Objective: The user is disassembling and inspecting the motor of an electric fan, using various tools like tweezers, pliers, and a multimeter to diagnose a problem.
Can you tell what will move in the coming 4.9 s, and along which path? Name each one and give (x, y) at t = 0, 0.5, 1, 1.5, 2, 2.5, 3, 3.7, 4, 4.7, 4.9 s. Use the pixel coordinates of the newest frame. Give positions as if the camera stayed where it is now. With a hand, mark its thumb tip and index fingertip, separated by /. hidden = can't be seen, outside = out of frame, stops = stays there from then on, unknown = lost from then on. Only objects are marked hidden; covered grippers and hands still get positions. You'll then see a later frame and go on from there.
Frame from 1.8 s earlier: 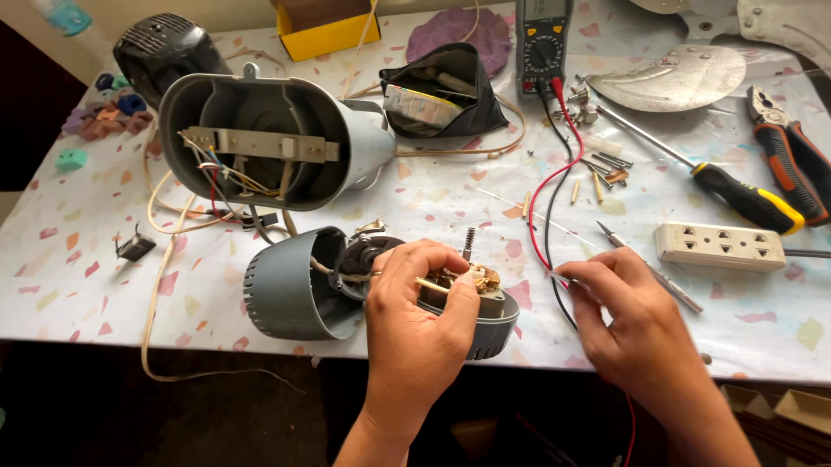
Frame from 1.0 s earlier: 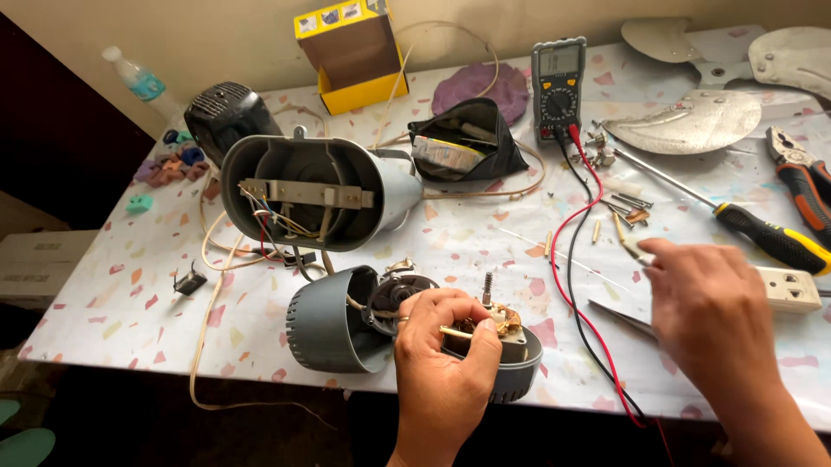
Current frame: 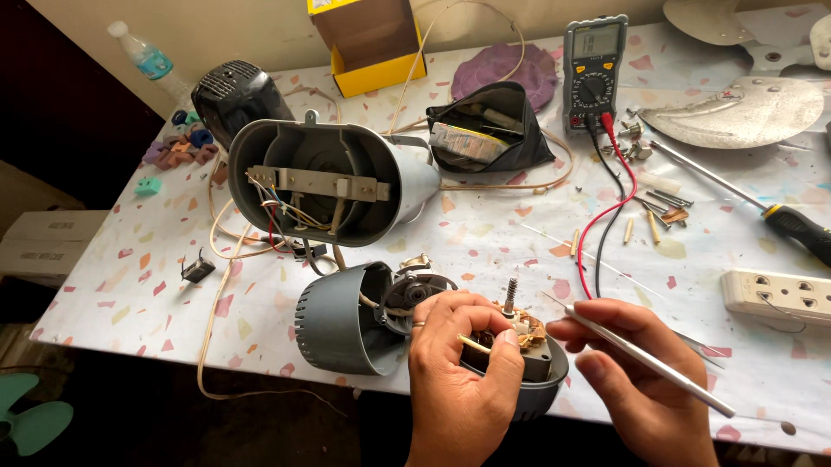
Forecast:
silver craft knife: (643, 358) (620, 364) (614, 357) (622, 357) (618, 351) (616, 351) (615, 350) (606, 384) (609, 391) (611, 387) (616, 390)
right hand: (594, 351)/(580, 322) (560, 362)/(577, 344) (556, 351)/(573, 344) (564, 350)/(581, 344) (560, 347)/(577, 343) (559, 349)/(577, 343) (561, 346)/(577, 338) (548, 370)/(566, 358) (548, 376)/(568, 366) stops

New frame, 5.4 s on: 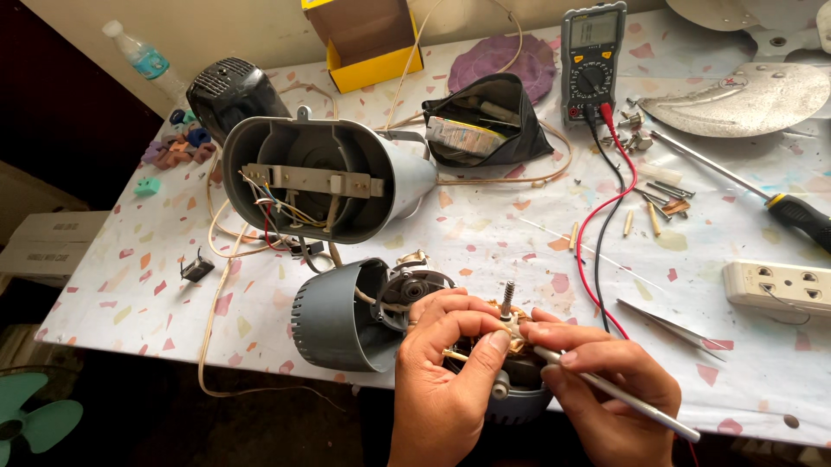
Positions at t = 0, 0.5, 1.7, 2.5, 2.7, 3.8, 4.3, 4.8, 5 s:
silver craft knife: (610, 389) (617, 379) (629, 346) (615, 317) (614, 319) (616, 321) (618, 327) (618, 319) (613, 321)
right hand: (548, 378)/(562, 370) (561, 376)/(578, 368) (574, 352)/(596, 323) (561, 337)/(581, 319) stops

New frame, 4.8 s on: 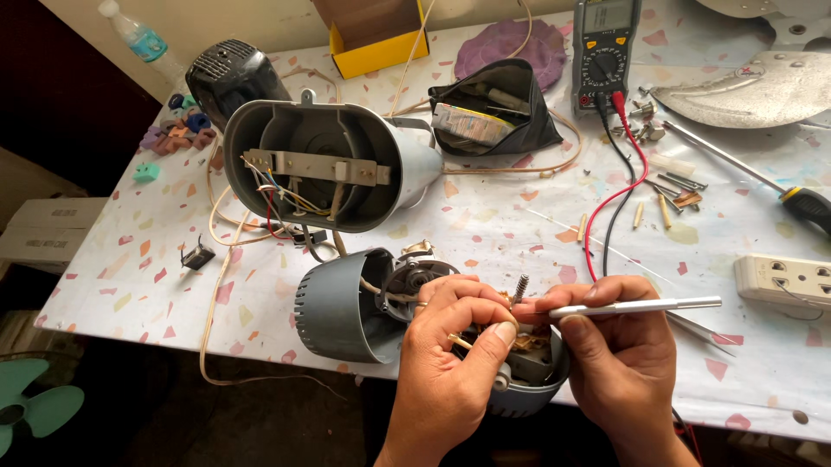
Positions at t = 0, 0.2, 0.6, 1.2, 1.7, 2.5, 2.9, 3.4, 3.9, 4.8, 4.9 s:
silver craft knife: (626, 307) (621, 309) (623, 310) (620, 313) (613, 375) (614, 380) (611, 381) (582, 396) (593, 391) (725, 377) (766, 257)
right hand: (569, 324)/(593, 306) (567, 326)/(590, 308) (568, 325)/(591, 308) (564, 329)/(587, 310) (553, 363)/(582, 355) (553, 367)/(581, 362) (552, 364)/(577, 361) (542, 369)/(570, 373) (549, 366)/(576, 367) (639, 337)/(671, 328) (707, 311)/(730, 288)

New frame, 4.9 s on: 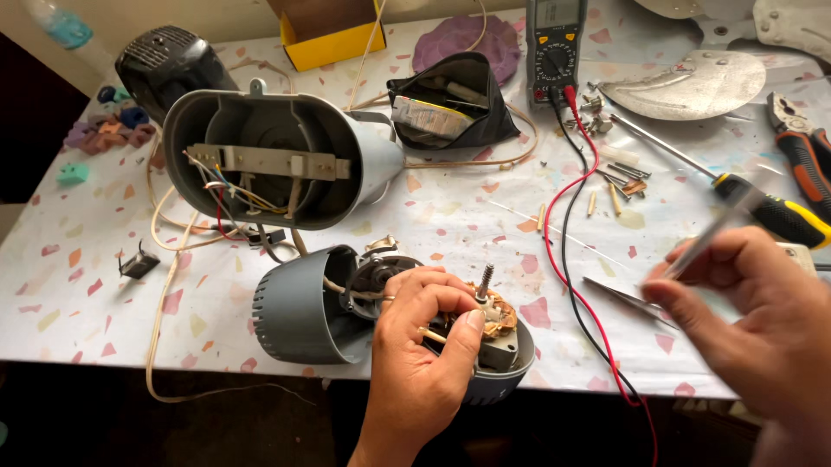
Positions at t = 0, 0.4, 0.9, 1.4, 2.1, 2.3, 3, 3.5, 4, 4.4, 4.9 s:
silver craft knife: (708, 236) (620, 256) (551, 303) stops
fan motor with worm shaft in grey housing: (493, 341) (486, 352) (489, 362) stops
left hand: (475, 313)/(477, 320) (470, 326)/(475, 333) (473, 328)/(478, 330) (477, 324)/(479, 331) (472, 322)/(477, 331) (472, 322)/(476, 331) (477, 324)/(479, 331) (480, 329)/(480, 334) (479, 334)/(481, 335) (478, 329)/(483, 335) (482, 328)/(484, 334)
right hand: (656, 291)/(676, 268) (640, 285)/(642, 263) (495, 341)/(479, 324) (512, 310)/(512, 310) (517, 330)/(493, 313) (506, 334)/(493, 319) (496, 335)/(492, 319) (490, 328)/(495, 325) (519, 316)/(505, 320) (526, 321)/(509, 317) (510, 322)/(510, 323)

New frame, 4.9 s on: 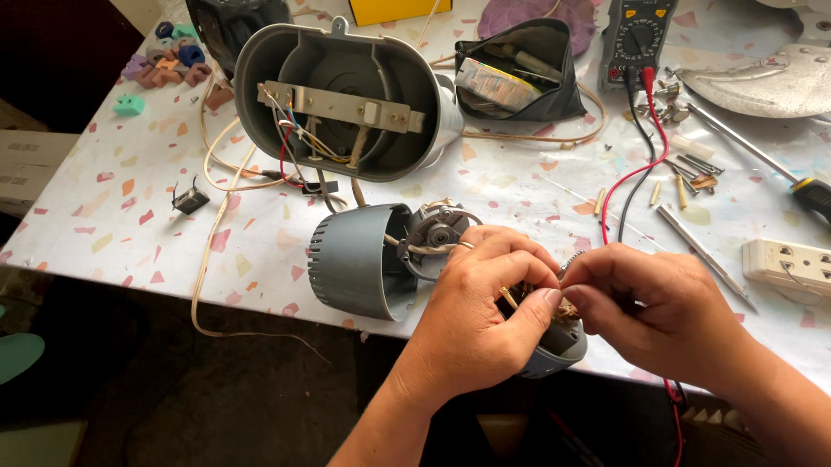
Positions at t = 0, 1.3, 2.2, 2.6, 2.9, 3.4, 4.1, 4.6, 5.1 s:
orange and black pliers: outside outside outside outside outside outside (691, 337) (675, 305) (659, 314)
fan motor with worm shaft in grey housing: (556, 327) (567, 325) (570, 325) (574, 318) (578, 319) (582, 329) (572, 332) stops
left hand: (550, 294)/(551, 300) (562, 298)/(568, 297) (567, 301)/(573, 298) (572, 293)/(570, 301) (574, 297)/(570, 305) (584, 305)/(586, 308) (570, 311)/(574, 314) stops
right hand: (571, 295)/(570, 296) (592, 299)/(589, 289) (589, 303)/(587, 291) (655, 267)/(648, 258) outside unknown

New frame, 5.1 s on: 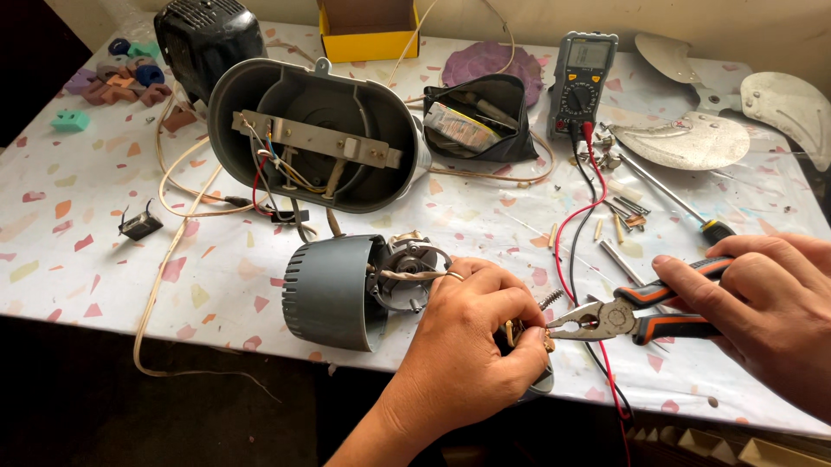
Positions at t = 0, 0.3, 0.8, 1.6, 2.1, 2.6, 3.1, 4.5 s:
orange and black pliers: (639, 314) (643, 317) (647, 319) (634, 318) (622, 317) (637, 307) (723, 299) (704, 251)
left hand: (538, 336)/(543, 335) (540, 336)/(545, 335) (541, 336)/(546, 334) (538, 334)/(543, 334) (538, 335)/(542, 332) (539, 330)/(540, 336) (534, 313)/(537, 324) (538, 297)/(538, 319)
right hand: (680, 302)/(664, 263) (689, 300)/(667, 263) (684, 313)/(671, 267) (690, 293)/(663, 281) (701, 298)/(660, 282) (670, 304)/(651, 268) (724, 319)/(696, 273) (643, 263)/(645, 240)

